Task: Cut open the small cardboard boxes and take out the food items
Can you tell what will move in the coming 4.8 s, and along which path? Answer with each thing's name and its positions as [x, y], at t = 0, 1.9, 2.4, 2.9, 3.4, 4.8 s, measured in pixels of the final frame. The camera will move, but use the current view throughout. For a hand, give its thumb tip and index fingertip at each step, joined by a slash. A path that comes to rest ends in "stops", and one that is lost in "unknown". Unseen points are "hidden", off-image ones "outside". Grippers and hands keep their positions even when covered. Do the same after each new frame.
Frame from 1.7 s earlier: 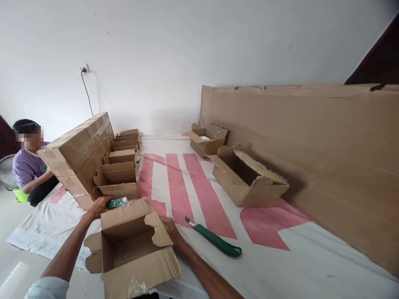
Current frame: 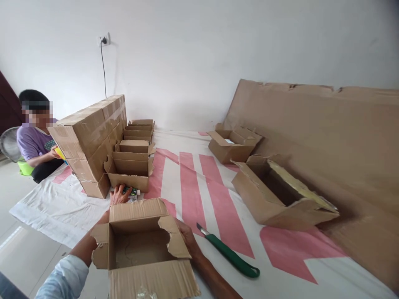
small open cardboard box: [141, 248] hidden hidden [138, 239] [135, 237] [149, 250]
green and white food packet: [129, 193] [129, 190] [133, 185] [133, 179] [131, 178] [129, 187]
left hand: [129, 200]/[134, 189] [128, 197]/[134, 188] [131, 188]/[137, 181] [131, 181]/[136, 177] [132, 183]/[134, 176] [120, 249]/[111, 226]

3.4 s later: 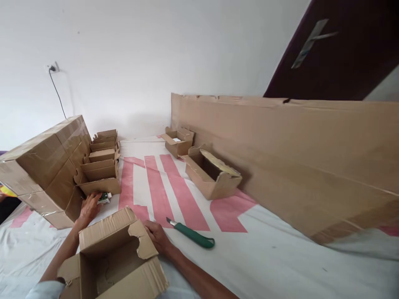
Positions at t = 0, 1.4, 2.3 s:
small open cardboard box: [113, 261] [124, 269] [127, 272]
green and white food packet: [102, 199] [98, 208] [98, 208]
left hand: [104, 203]/[106, 195] [93, 282]/[82, 259] [95, 293]/[76, 254]

